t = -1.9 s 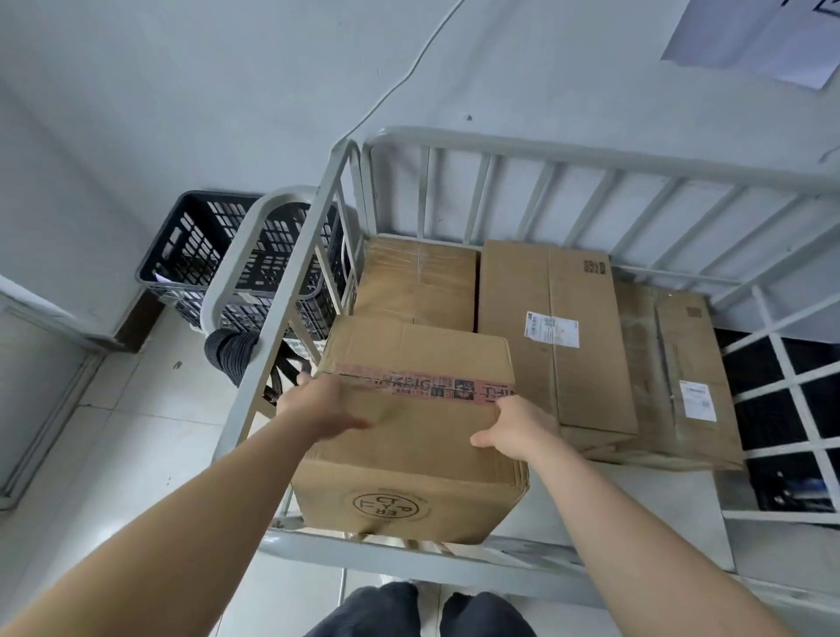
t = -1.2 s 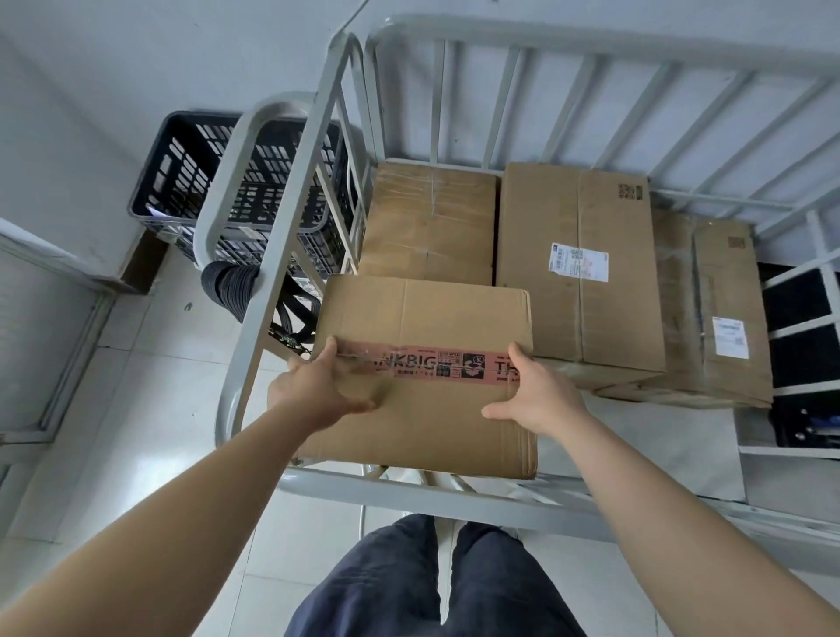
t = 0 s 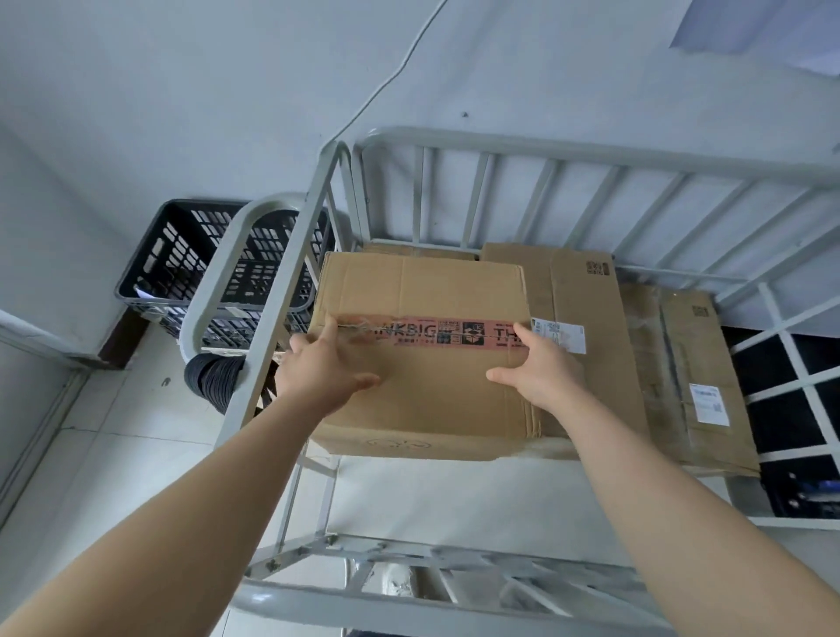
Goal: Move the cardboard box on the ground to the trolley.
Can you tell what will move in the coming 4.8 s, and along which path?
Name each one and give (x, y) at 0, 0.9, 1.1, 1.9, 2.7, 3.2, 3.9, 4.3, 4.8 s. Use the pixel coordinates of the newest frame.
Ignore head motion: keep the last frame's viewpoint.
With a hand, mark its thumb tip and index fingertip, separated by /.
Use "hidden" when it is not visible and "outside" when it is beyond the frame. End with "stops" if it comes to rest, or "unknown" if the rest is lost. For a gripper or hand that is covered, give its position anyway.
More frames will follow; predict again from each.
cardboard box with pink printed tape: (423, 352) (402, 326) (393, 324) stops
large cardboard box with white label, QR code and handwriting: (577, 335) (577, 335) (577, 335) (561, 346) (587, 365) (650, 362) (715, 362) (720, 363) (723, 355)
left hand: (382, 377)/(332, 313) (389, 337)/(357, 307) (462, 363)/(448, 343) (529, 388)/(503, 364) (581, 387)/(534, 360) (656, 390)/(612, 359) (734, 408)/(699, 367) (724, 400)/(693, 365) (659, 363)/(645, 340)
right hand: (487, 368)/(517, 318) (464, 342)/(482, 307) (516, 353)/(528, 329) (621, 398)/(628, 380) (660, 397)/(677, 376) (746, 404)/(767, 381) (810, 405)/(833, 386) (790, 401)/(799, 386) (697, 358)/(700, 339)

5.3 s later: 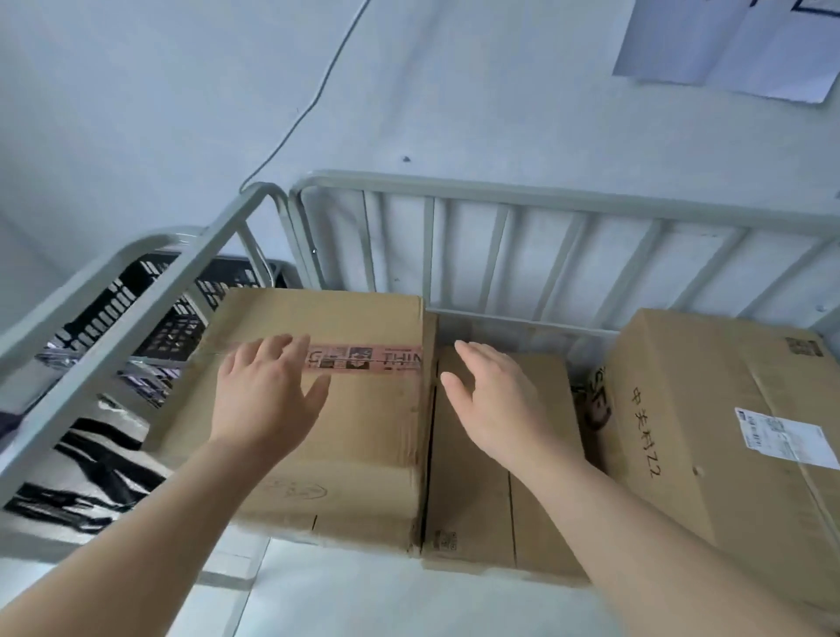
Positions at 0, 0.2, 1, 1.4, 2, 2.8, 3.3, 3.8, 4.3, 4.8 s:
cardboard box with pink printed tape: (315, 394) (323, 389) (419, 494) (528, 547) (548, 599) (534, 616) outside outside outside outside
left hand: (325, 380)/(300, 340) (255, 387)/(207, 353) (357, 469)/(283, 453) (519, 531)/(431, 503) (523, 557)/(460, 555) (522, 584)/(445, 541) outside/(442, 552) outside/(435, 560) (501, 597)/(477, 553) (722, 508)/(674, 493)
right hand: (447, 364)/(456, 333) (381, 373)/(405, 339) (523, 486)/(547, 441) (682, 564)/(686, 530) (668, 567)/(674, 568) (639, 603)/(650, 574) outside/(621, 594) outside/(580, 584) (591, 610)/(599, 570) outside

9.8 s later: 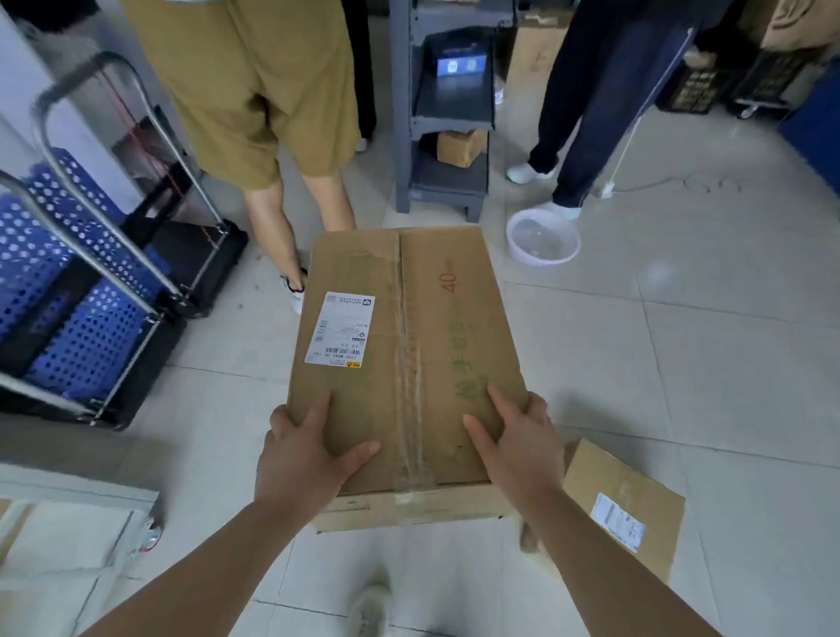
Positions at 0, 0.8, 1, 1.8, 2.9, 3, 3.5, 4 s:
cardboard box with red 40 and green print: (404, 365) hidden hidden hidden hidden outside outside outside

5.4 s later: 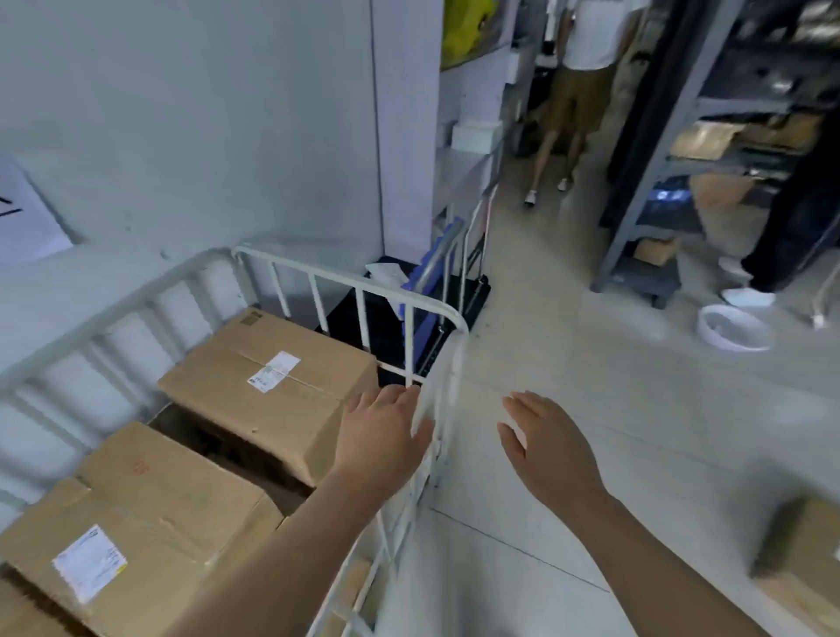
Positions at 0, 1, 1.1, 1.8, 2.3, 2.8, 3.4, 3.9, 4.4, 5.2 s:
cardboard box with TOP logo and red Chinese text: hidden outside outside outside outside outside outside outside outside (746, 414)
left hand: (433, 410)/(423, 380) outside outside outside outside outside outside outside outside (788, 502)/(671, 436)
right hand: (508, 434)/(511, 411) outside outside unknown

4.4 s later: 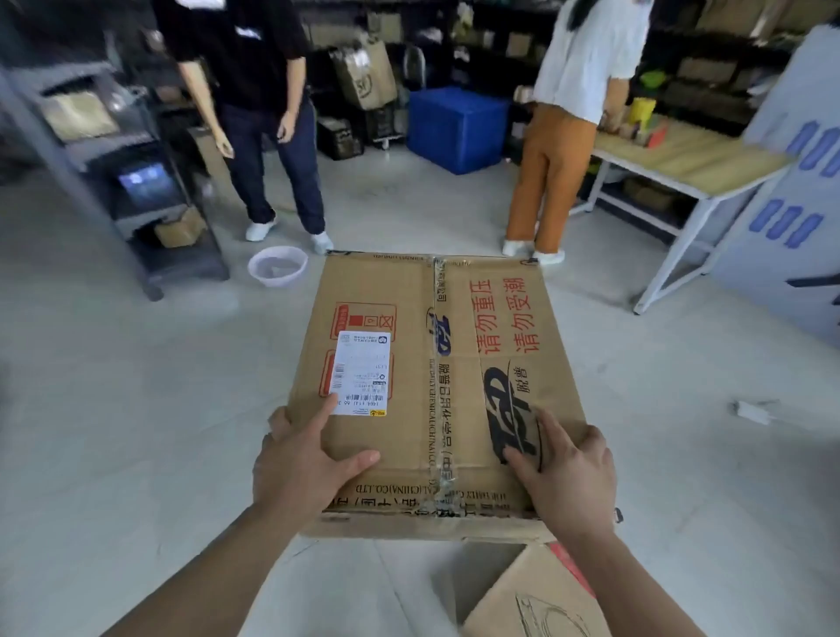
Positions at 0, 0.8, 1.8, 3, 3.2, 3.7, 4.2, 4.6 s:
cardboard box with TOP logo and red Chinese text: (440, 391) outside hidden hidden hidden hidden hidden hidden
left hand: (379, 450)/(332, 387) outside unknown
right hand: (507, 447)/(539, 405) outside unknown

